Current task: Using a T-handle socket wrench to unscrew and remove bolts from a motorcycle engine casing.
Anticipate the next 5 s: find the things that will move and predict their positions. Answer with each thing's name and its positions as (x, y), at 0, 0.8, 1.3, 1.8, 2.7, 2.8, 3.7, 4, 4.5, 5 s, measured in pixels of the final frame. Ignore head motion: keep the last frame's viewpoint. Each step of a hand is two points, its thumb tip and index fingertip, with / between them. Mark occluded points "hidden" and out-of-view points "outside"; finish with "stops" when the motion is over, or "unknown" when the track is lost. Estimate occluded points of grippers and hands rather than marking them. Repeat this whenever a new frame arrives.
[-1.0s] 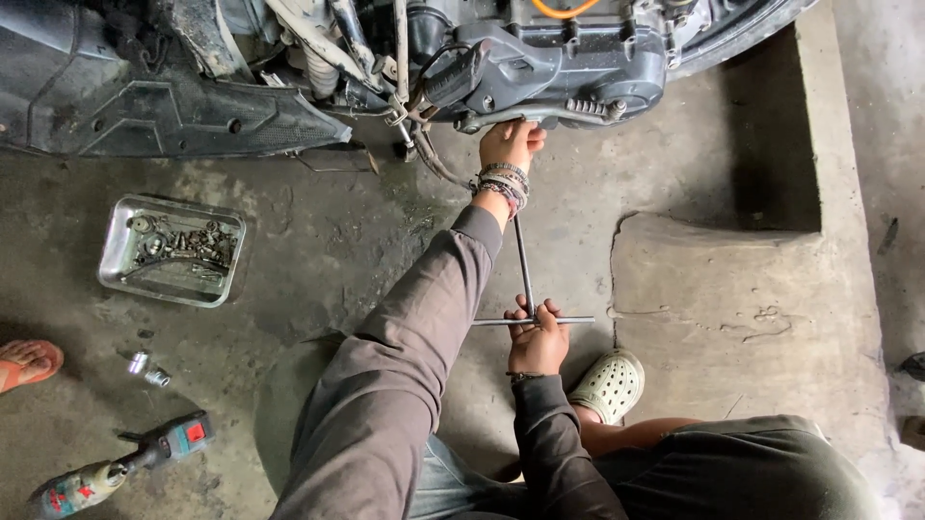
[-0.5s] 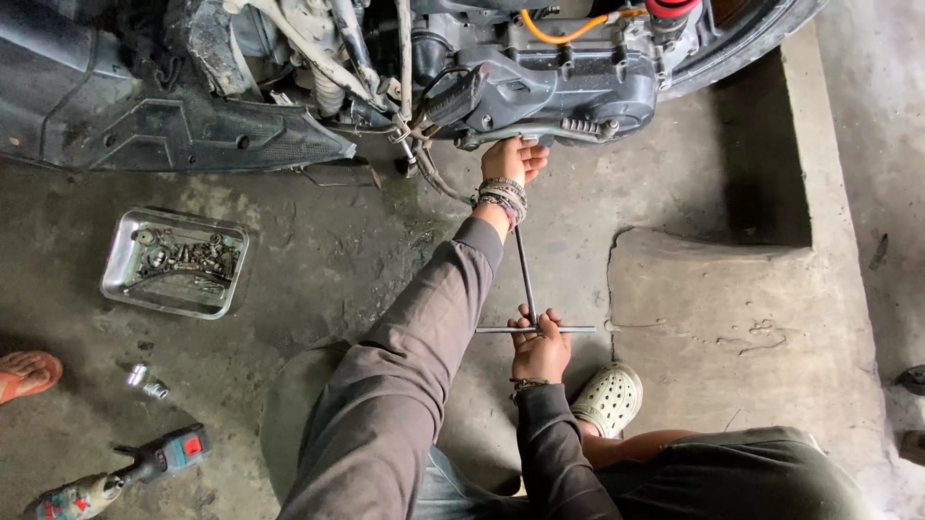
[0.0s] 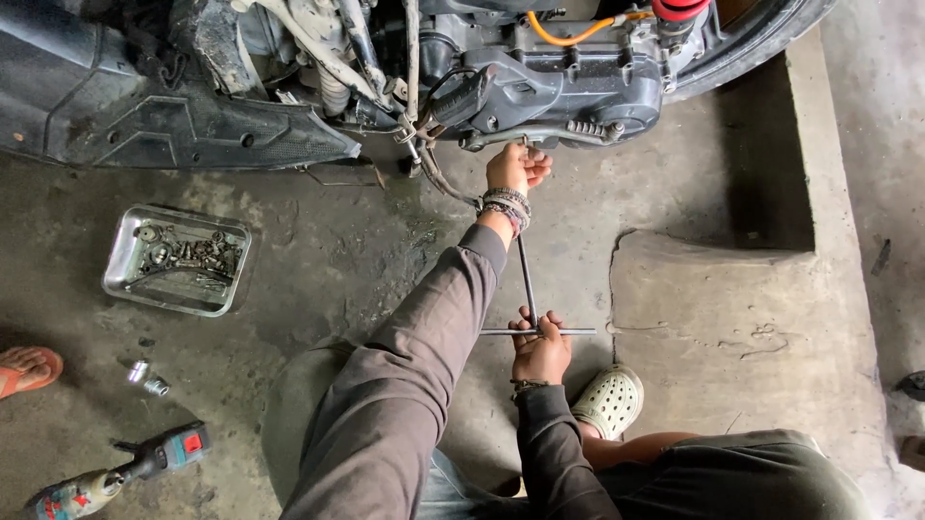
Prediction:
T-handle socket wrench: (526, 274) (527, 274) (507, 275) (389, 300) (390, 296) (430, 295) (548, 236) (543, 232) stops
long steel bolt: (525, 142) (534, 147) (491, 193) (256, 309) hidden hidden hidden hidden hidden hidden
left hand: (526, 145)/(543, 153) (539, 154)/(553, 166) (481, 214)/(481, 229) (280, 309)/(288, 316) (254, 290)/(265, 299) (260, 271)/(271, 283) (553, 246)/(540, 235) (558, 255)/(549, 242) (552, 248)/(548, 239) (545, 250)/(544, 241)
right hand: (545, 321)/(551, 316) (549, 327)/(554, 323) (535, 331)/(541, 326) (444, 319)/(444, 308) (435, 331)/(440, 319) (465, 330)/(470, 318) (566, 308)/(578, 299) (561, 304)/(573, 295) (560, 303)/(574, 294) (555, 300)/(563, 293)

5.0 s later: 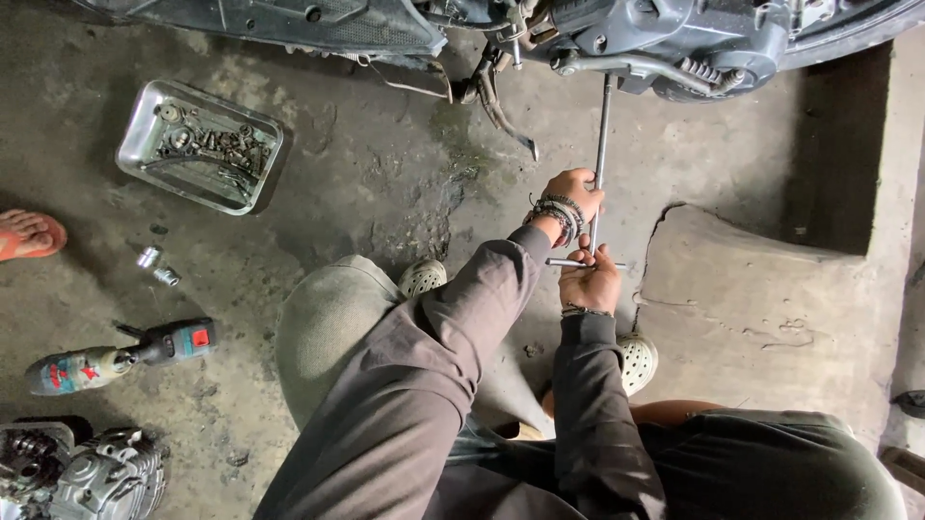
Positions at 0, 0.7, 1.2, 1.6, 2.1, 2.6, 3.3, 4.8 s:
right hand: (594, 252)/(602, 246) (587, 249)/(596, 244) (588, 251)/(597, 246) (584, 250)/(595, 245) (581, 272)/(620, 254) (548, 275)/(554, 246) (519, 281)/(521, 257) (560, 278)/(555, 251)

